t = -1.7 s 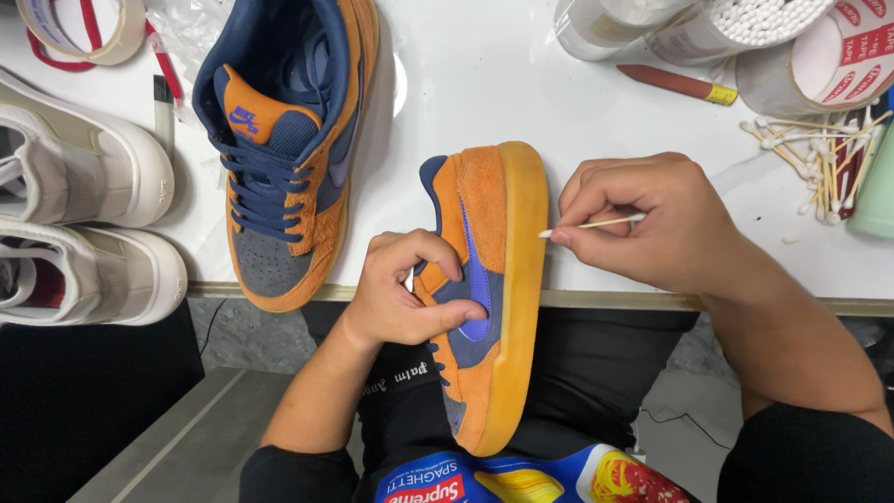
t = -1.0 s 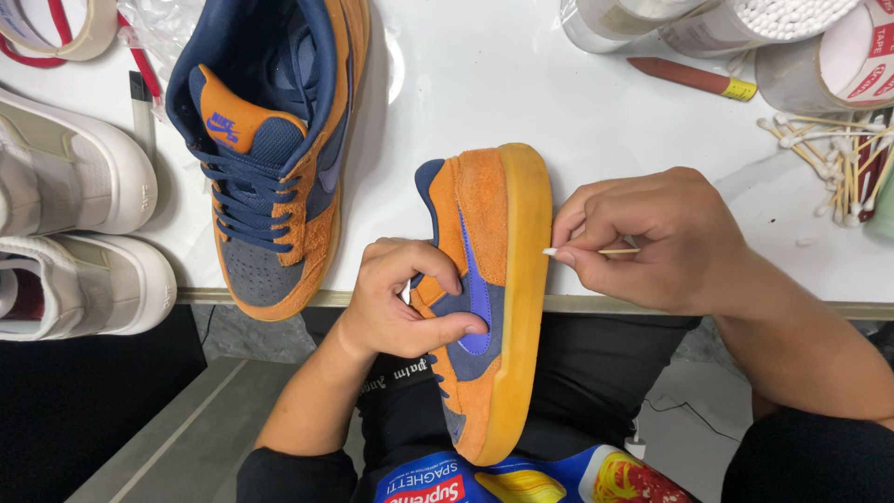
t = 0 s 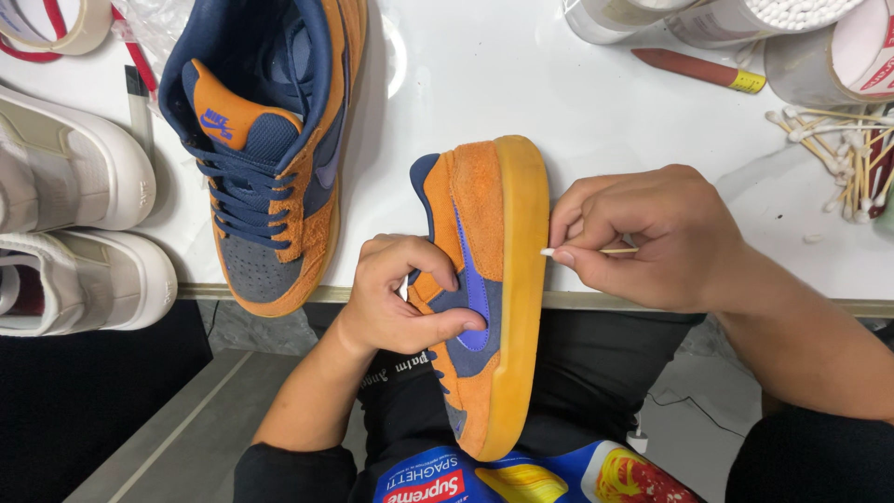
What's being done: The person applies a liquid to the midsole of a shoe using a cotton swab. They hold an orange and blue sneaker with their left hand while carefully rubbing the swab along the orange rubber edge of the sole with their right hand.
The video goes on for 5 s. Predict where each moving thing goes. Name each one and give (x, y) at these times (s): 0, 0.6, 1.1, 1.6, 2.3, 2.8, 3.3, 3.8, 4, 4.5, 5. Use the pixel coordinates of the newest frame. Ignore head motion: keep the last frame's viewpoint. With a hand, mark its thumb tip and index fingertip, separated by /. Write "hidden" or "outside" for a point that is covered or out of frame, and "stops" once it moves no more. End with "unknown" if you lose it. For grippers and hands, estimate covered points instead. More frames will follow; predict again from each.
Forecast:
orange and blue sneaker: (485, 293) (483, 293) (485, 294) (485, 299) (484, 304) (483, 314) (482, 309) (478, 310) (478, 320) (480, 328) (478, 321)
wooden cotton swab: (592, 251) (606, 229) (599, 237) (583, 242) (589, 239) (590, 144) (576, 241) (575, 239) (581, 243) (589, 185) (580, 201)
left hand: (480, 323)/(444, 284) (479, 318)/(443, 281) (481, 321)/(448, 282) (482, 320)/(447, 281) (478, 315)/(446, 279) (470, 253)/(473, 206) (470, 248)/(470, 209) (467, 242)/(464, 210) (465, 246)/(465, 215) (468, 255)/(462, 228) (465, 250)/(462, 226)
right hand: (562, 253)/(592, 258) (579, 240)/(611, 246) (571, 245)/(594, 251) (550, 234)/(572, 236) (551, 243)/(582, 245) (565, 154)/(565, 153) (549, 227)/(571, 230) (543, 234)/(565, 238) (550, 234)/(568, 237) (562, 204)/(560, 189) (558, 212)/(560, 205)

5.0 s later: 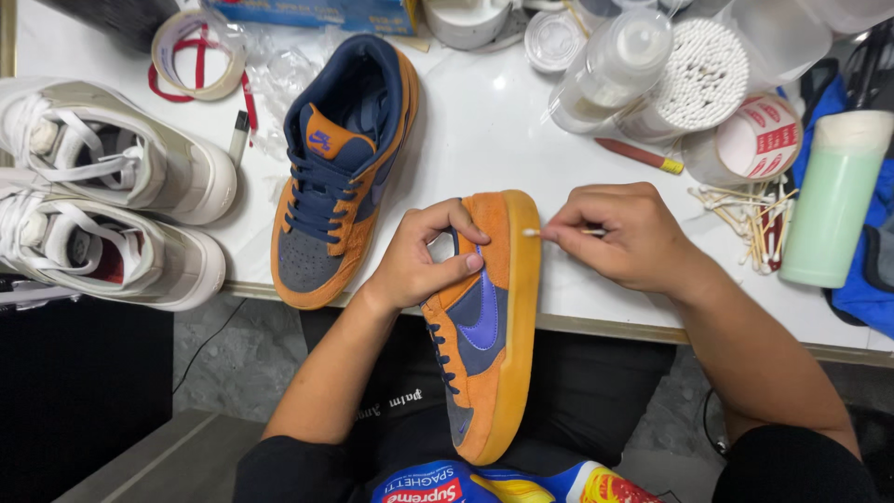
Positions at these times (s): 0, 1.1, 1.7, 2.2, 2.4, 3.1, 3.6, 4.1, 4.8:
orange and blue sneaker: (483, 321) (493, 310) (496, 308) (494, 305) stops
wooden cotton swab: (567, 232) (565, 247) (558, 297) (552, 321) (552, 317) (554, 325) (556, 303) (558, 304) (552, 307)
right hand: (551, 239)/(552, 234) (542, 258)/(551, 255) (542, 296)/(560, 293) (545, 323)/(546, 313) (545, 316)/(551, 310) (547, 318)/(561, 315) (539, 319)/(570, 317) (542, 310)/(567, 311) (535, 310)/(552, 309)

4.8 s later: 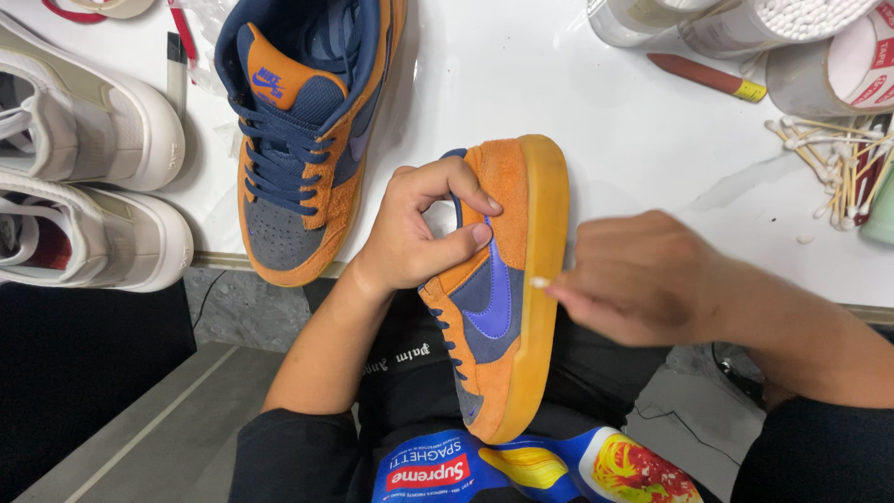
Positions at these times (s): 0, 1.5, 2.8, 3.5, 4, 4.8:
orange and blue sneaker: (499, 285) (496, 287) (498, 299) (498, 299) (499, 315) (512, 330)
wooden cotton swab: (576, 291) (605, 188) (588, 274) (598, 239) (590, 246) (590, 197)
left hand: (484, 230)/(483, 213) (480, 234)/(478, 216) (487, 304)/(474, 300) (490, 299)/(487, 244) (496, 292)/(493, 240) (512, 275)/(473, 172)
right hand: (555, 293)/(575, 293) (577, 190)/(592, 193) (563, 269)/(588, 272) (565, 243)/(596, 249) (564, 243)/(596, 250) (565, 203)/(569, 205)

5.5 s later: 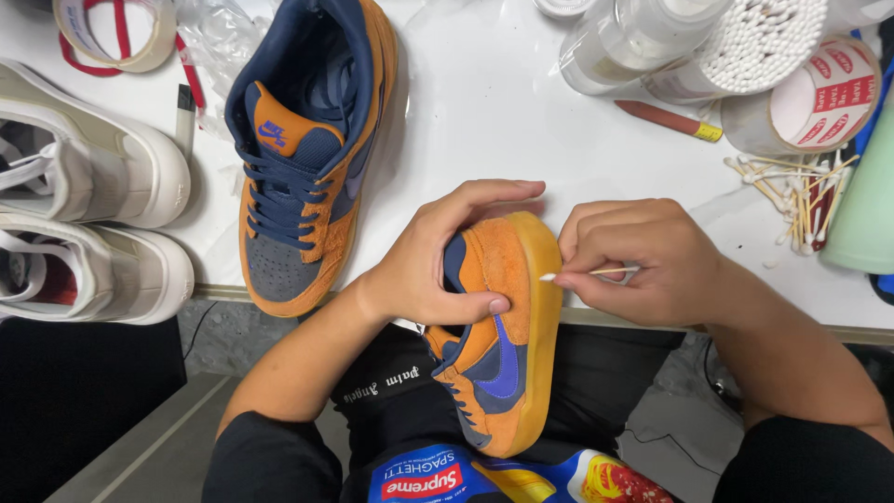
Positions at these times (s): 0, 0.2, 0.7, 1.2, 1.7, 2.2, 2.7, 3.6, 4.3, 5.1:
wooden cotton swab: (590, 272) (588, 287) (590, 282) (584, 280) (578, 294) (577, 308) (573, 324) (581, 253) (575, 281) (584, 249)
right hand: (565, 280)/(581, 277) (562, 293)/(579, 289) (560, 278)/(591, 277) (561, 289)/(574, 280) (550, 297)/(574, 288) (552, 307)/(581, 299) (550, 326)/(578, 318) (549, 265)/(563, 254) (554, 288)/(558, 274) (557, 270)/(576, 267)

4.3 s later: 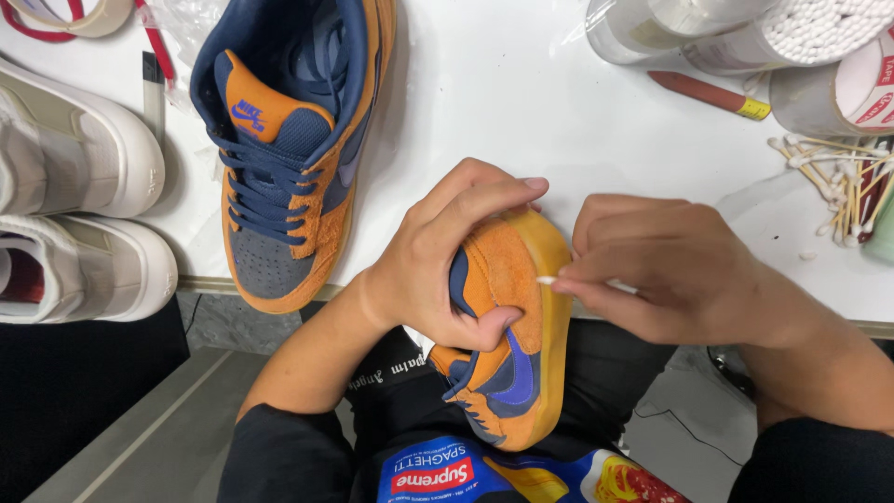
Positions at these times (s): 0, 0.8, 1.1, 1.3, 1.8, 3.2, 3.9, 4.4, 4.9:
orange and blue sneaker: (508, 331) (515, 351) (511, 352) (516, 355) (520, 340) (506, 340) (506, 341) (503, 356) (500, 379)
wooden cotton swab: (588, 284) (599, 246) (598, 265) (607, 285) (605, 269) (590, 255) (587, 256) (584, 249) (590, 249)
left hand: (512, 314)/(533, 187) (525, 317)/(541, 190) (530, 341)/(532, 217) (544, 350)/(479, 200) (525, 354)/(530, 197) (486, 342)/(530, 197) (489, 337)/(526, 190) (487, 339)/(525, 179) (489, 344)/(526, 182)
right hand: (563, 289)/(570, 276) (567, 269)/(589, 266) (571, 284)/(584, 282) (580, 303)/(593, 296) (577, 295)/(595, 289) (563, 279)/(594, 282) (565, 283)/(600, 282) (564, 269)/(588, 280) (559, 272)/(557, 265)

